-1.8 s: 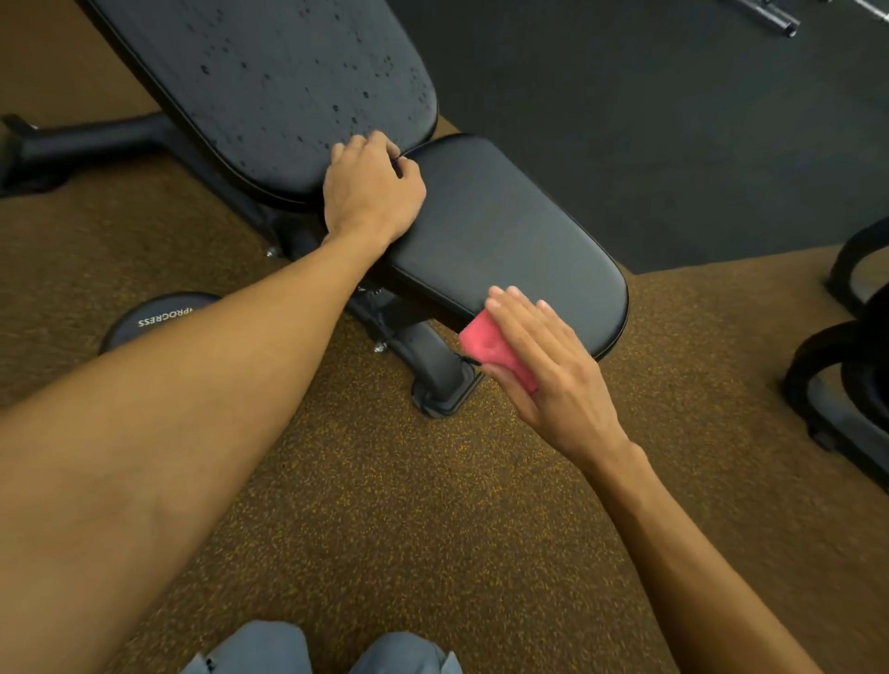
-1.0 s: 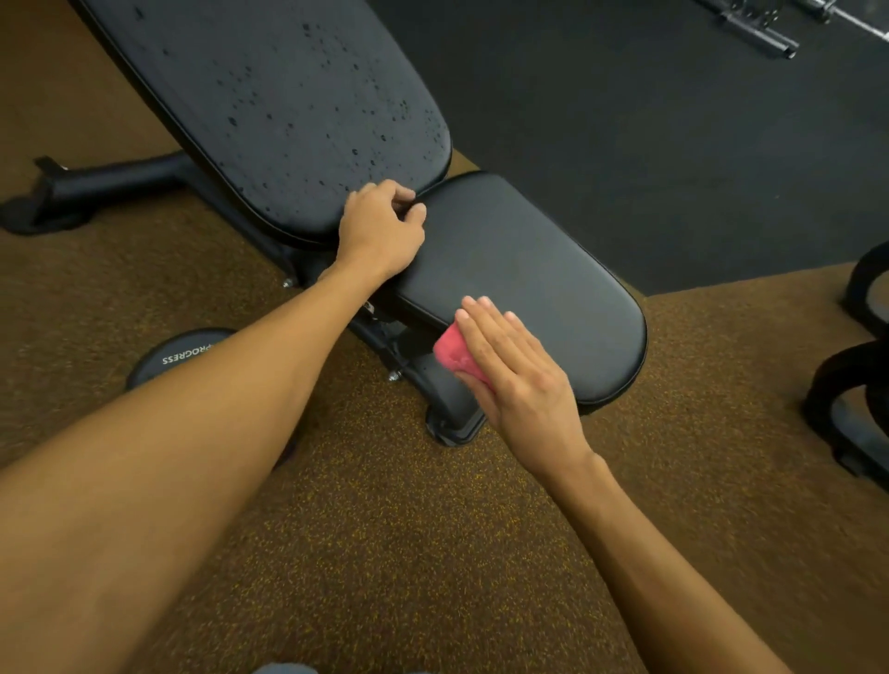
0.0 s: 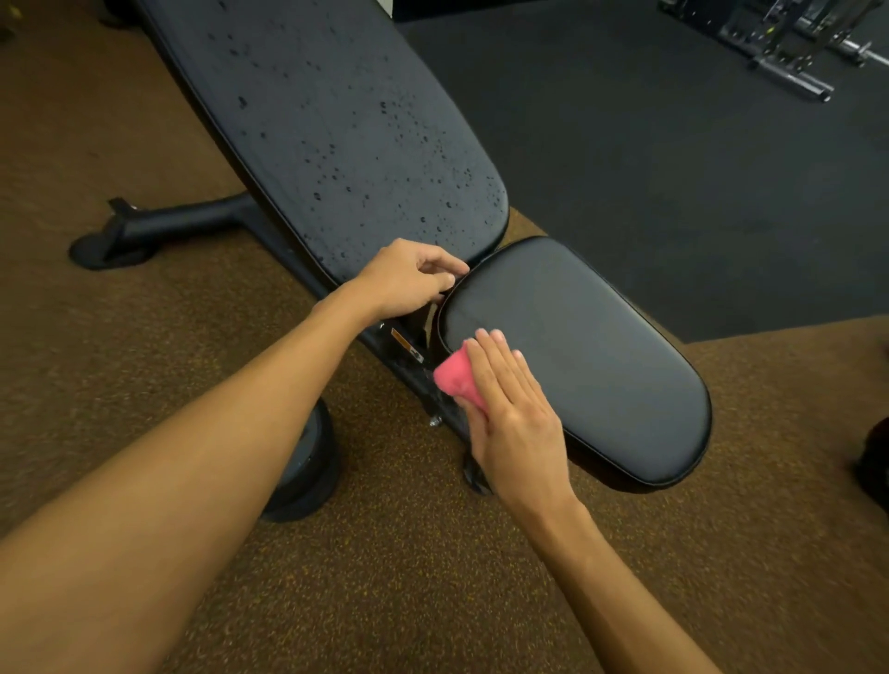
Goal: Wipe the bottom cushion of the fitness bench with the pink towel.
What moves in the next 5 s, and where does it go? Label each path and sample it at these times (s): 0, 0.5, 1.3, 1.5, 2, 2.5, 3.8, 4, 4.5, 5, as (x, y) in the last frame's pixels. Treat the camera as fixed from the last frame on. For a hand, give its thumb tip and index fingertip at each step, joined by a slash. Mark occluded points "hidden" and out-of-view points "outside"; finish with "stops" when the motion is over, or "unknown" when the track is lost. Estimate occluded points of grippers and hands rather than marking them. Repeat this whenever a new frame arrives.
pink towel: (458, 378) (452, 352) (505, 307) (505, 303) (504, 334) (516, 315) (527, 264) (550, 246) (520, 281) (504, 288)
left hand: (445, 281)/(463, 271) (429, 283)/(449, 276) (492, 278)/(498, 268) (494, 283)/(499, 273) (488, 313)/(483, 281) (504, 339)/(511, 291) (518, 271)/(527, 237) (543, 250)/(552, 218) (518, 247)/(526, 242) (528, 252)/(534, 238)
right hand: (466, 391)/(480, 337) (446, 343)/(460, 299) (486, 341)/(523, 274) (543, 307)/(543, 290) (591, 290)/(589, 283) (588, 313)/(586, 292) (590, 303)/(591, 281) (593, 300)/(593, 278) (592, 298)/(591, 277) (578, 264)/(573, 258)

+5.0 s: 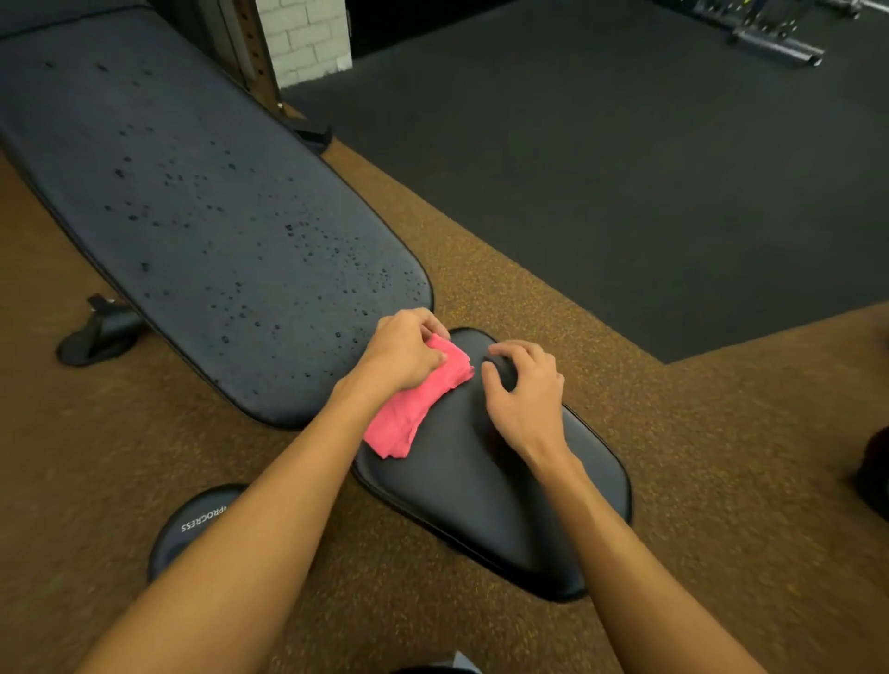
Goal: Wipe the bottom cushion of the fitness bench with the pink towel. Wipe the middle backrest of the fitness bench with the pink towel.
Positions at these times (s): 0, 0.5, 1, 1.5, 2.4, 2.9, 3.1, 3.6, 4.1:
pink towel: (420, 395) (416, 360) (383, 326) (393, 307) (401, 302) (395, 278) (387, 301) (365, 263) (350, 261)
left hand: (441, 355)/(444, 342) (410, 311)/(399, 292) (352, 282)/(350, 276) (280, 258)/(277, 245) (281, 259)/(280, 253) (280, 261)/(282, 254) (280, 262)/(282, 254) (250, 246)/(242, 219) (249, 243)/(239, 214)
right hand: (489, 364)/(487, 354) (421, 325)/(438, 308) (390, 300)/(402, 282) (389, 320)/(396, 290) (401, 305)/(403, 300) (393, 285)/(391, 278) (386, 306)/(387, 299) (377, 286)/(366, 255) (362, 287)/(346, 246)

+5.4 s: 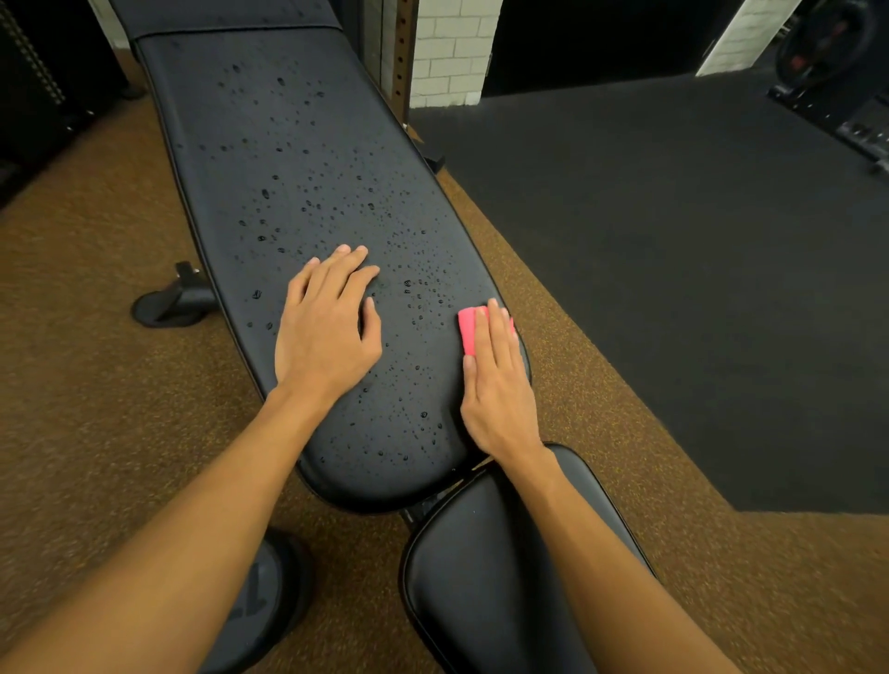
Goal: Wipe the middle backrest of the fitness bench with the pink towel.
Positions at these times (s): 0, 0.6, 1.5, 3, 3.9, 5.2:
pink towel: (478, 332) (475, 325) (469, 319) (425, 330) (452, 318) (508, 335)
right hand: (473, 353)/(488, 310) (467, 337)/(491, 296) (463, 344)/(481, 295) (436, 356)/(430, 308) (456, 341)/(458, 292) (518, 309)/(505, 294)

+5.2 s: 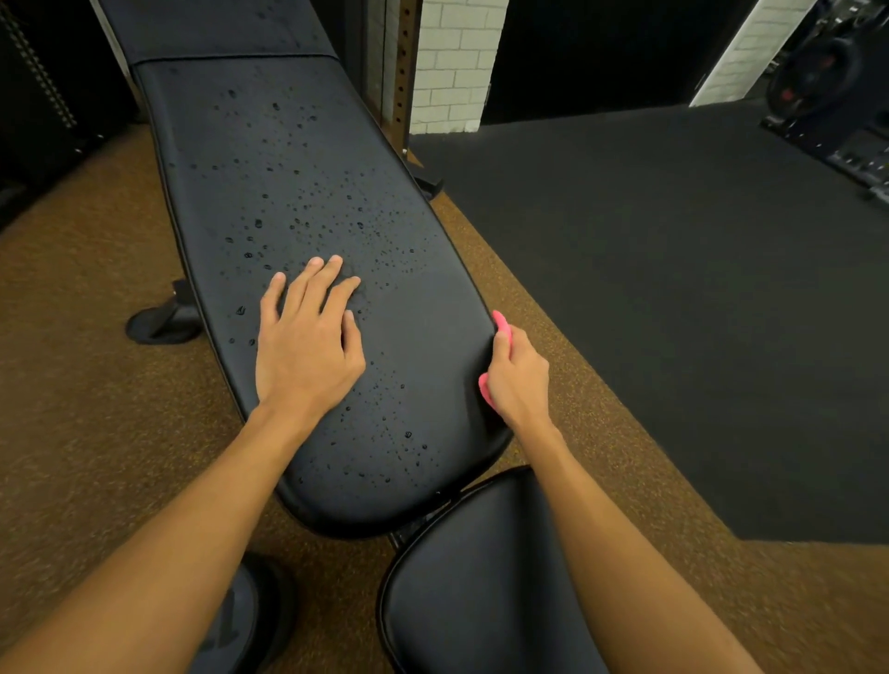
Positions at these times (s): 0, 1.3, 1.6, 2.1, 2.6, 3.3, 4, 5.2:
pink towel: (496, 354) (497, 389) (464, 311) (467, 298) (437, 396) (442, 419) (449, 403) (395, 422)
left hand: (346, 306)/(344, 271) (346, 307)/(341, 270) (350, 307)/(345, 271) (346, 307)/(345, 272) (315, 327)/(310, 287) (316, 328)/(311, 289) (316, 328)/(313, 290) (299, 327)/(302, 291)
right hand: (506, 328)/(494, 313) (515, 327)/(495, 360) (473, 262)/(460, 259) (467, 285)/(472, 260) (432, 389)/(457, 333) (441, 421)/(449, 360) (431, 404)/(465, 352) (397, 428)/(412, 373)

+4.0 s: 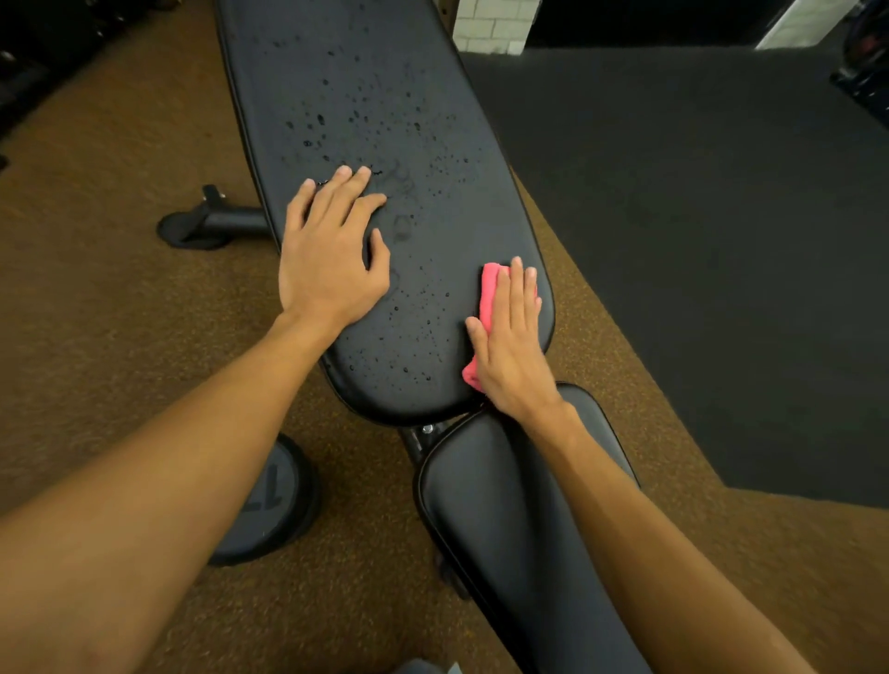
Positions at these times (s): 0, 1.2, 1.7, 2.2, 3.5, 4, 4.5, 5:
pink towel: (490, 317) (440, 327) (449, 301) (436, 278) (394, 270) (372, 294) (382, 336) (433, 351)
left hand: (375, 225)/(373, 187) (359, 222)/(363, 187) (359, 222)/(361, 186) (346, 225)/(359, 191) (309, 200)/(310, 154) (306, 201)/(310, 155) stops
right hand: (475, 315)/(510, 270) (442, 333)/(460, 282) (453, 299)/(468, 253) (438, 276)/(454, 229) (390, 279)/(400, 225) (374, 308)/(378, 251) (389, 351)/(396, 292) (427, 400)/(431, 298)

